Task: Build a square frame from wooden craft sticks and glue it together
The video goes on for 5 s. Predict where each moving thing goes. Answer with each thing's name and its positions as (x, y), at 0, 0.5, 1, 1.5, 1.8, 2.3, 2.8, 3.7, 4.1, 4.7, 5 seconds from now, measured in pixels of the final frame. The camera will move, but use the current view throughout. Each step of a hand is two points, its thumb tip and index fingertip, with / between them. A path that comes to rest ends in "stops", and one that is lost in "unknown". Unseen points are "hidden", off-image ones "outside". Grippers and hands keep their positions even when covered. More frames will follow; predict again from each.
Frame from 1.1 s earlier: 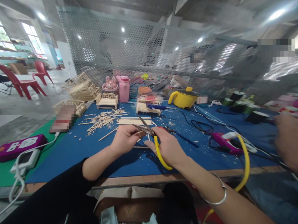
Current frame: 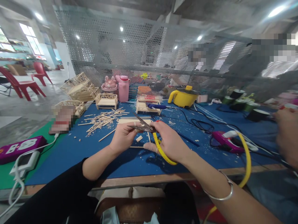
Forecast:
scissors with yellow and red handles: (156, 134) (155, 134) (156, 135) (154, 134) (156, 134) (156, 134) (156, 135) (157, 135) (157, 135) (160, 124) (154, 119)
left hand: (157, 131)/(161, 132) (158, 130)/(161, 133) (158, 130)/(161, 133) (158, 128)/(160, 130) (157, 131)/(160, 133) (158, 128)/(160, 134) (158, 131)/(161, 133) (158, 132)/(163, 134) (157, 132)/(163, 135) (159, 129)/(161, 129) (159, 129)/(159, 127)
right hand: (160, 149)/(163, 131) (158, 151)/(162, 130) (161, 141)/(164, 132) (159, 146)/(162, 128) (161, 143)/(165, 131) (160, 146)/(165, 130) (160, 148)/(163, 131) (161, 157)/(164, 131) (160, 155)/(164, 131) (164, 130)/(167, 127) (157, 128)/(159, 120)

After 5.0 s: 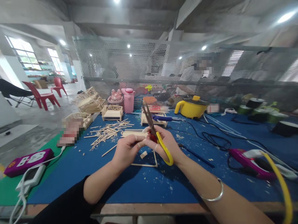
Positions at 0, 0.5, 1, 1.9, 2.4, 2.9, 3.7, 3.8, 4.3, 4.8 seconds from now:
scissors with yellow and red handles: (156, 134) (167, 130) (164, 133) (165, 135) (167, 135) (160, 138) (162, 137) (163, 136) (159, 141) (161, 141)
left hand: (162, 146)/(163, 142) (175, 148)/(172, 132) (165, 143)/(162, 147) (163, 142)/(158, 128) (159, 147)/(157, 128) (169, 148)/(164, 135) (168, 145)/(168, 143) (168, 147)/(169, 142) (167, 147)/(169, 141) (168, 150)/(171, 144)
right hand: (160, 145)/(162, 136) (173, 138)/(173, 130) (169, 140)/(170, 132) (169, 139)/(171, 131) (170, 139)/(172, 130) (167, 144)/(167, 135) (166, 141)/(166, 135) (166, 141)/(167, 135) (168, 147)/(166, 137) (168, 147)/(166, 137)

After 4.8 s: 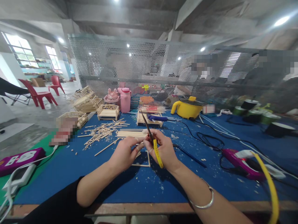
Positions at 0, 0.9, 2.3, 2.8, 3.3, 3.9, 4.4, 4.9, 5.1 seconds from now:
scissors with yellow and red handles: (154, 141) (149, 143) (148, 144) (147, 143) (152, 142) (193, 157) (193, 152) stops
short wooden stick piece: (142, 143) hidden (135, 135) (136, 135) (136, 135) (132, 146) (135, 153) hidden hidden
left hand: (160, 150)/(164, 144) (154, 139)/(156, 137) (151, 139)/(153, 136) (150, 140)/(152, 139) (151, 140)/(153, 137) (148, 151)/(149, 149) (150, 160)/(151, 158) (146, 158)/(150, 159) (146, 160)/(150, 159)
right hand: (161, 146)/(159, 137) (154, 157)/(156, 138) (155, 148)/(156, 143) (151, 156)/(156, 138) (158, 146)/(161, 138) (203, 152)/(204, 148) (158, 157)/(155, 153) (154, 155)/(156, 157) (154, 155)/(156, 156)

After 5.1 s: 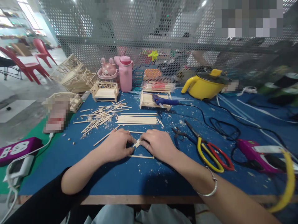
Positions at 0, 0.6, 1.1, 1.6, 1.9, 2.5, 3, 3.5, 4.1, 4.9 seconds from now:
left hand: (148, 151)/(153, 148) (147, 150)/(152, 149) (141, 144)/(151, 143) (148, 147)/(150, 150) (148, 147)/(148, 152) (148, 151)/(151, 149) (152, 149)/(150, 148) (152, 151)/(151, 148) (155, 150)/(151, 148) (155, 149)/(151, 148)
right hand: (157, 145)/(159, 144) (163, 142)/(160, 140) (158, 144)/(158, 144) (165, 145)/(166, 148) (165, 145)/(165, 148) (160, 146)/(161, 148) (159, 145)/(161, 147) (161, 144)/(158, 139) (161, 144)/(157, 143) (168, 138)/(162, 135)

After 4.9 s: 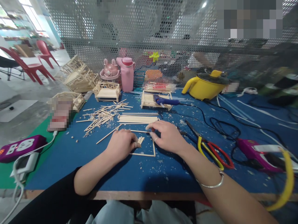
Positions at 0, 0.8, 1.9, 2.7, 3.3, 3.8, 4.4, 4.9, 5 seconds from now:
left hand: (156, 147)/(153, 147) (147, 142)/(148, 140) (154, 146)/(149, 146) (144, 130)/(135, 139) (149, 143)/(154, 144) (151, 150)/(157, 137) (150, 150)/(152, 135) (146, 149)/(151, 133) (149, 152)/(156, 138)
right hand: (169, 136)/(163, 134) (163, 143)/(154, 137) (165, 142)/(157, 138) (172, 126)/(184, 136) (173, 134)/(166, 134) stops

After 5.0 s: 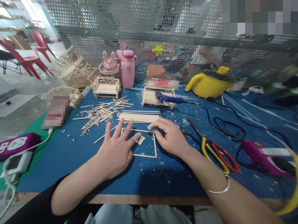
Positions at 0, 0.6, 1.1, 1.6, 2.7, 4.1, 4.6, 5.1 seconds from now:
short wooden stick piece: (137, 138) (134, 135) (131, 132) hidden (111, 142) (111, 142) hidden hidden
thin wooden stick: hidden hidden hidden hidden hidden (129, 116) (138, 129) (125, 127)
left hand: (148, 153)/(156, 137) (151, 154)/(157, 140) (146, 138)/(143, 137) (135, 139)/(134, 142) (122, 107)/(127, 107) (151, 105)/(161, 117) (159, 136)/(163, 134) (146, 127)/(146, 138)
right hand: (174, 135)/(165, 133) (174, 135)/(165, 134) (173, 135)/(165, 135) (171, 133)/(166, 134) (170, 133)/(167, 135) (161, 133)/(159, 121) (167, 137)/(164, 140) (168, 137)/(165, 136)

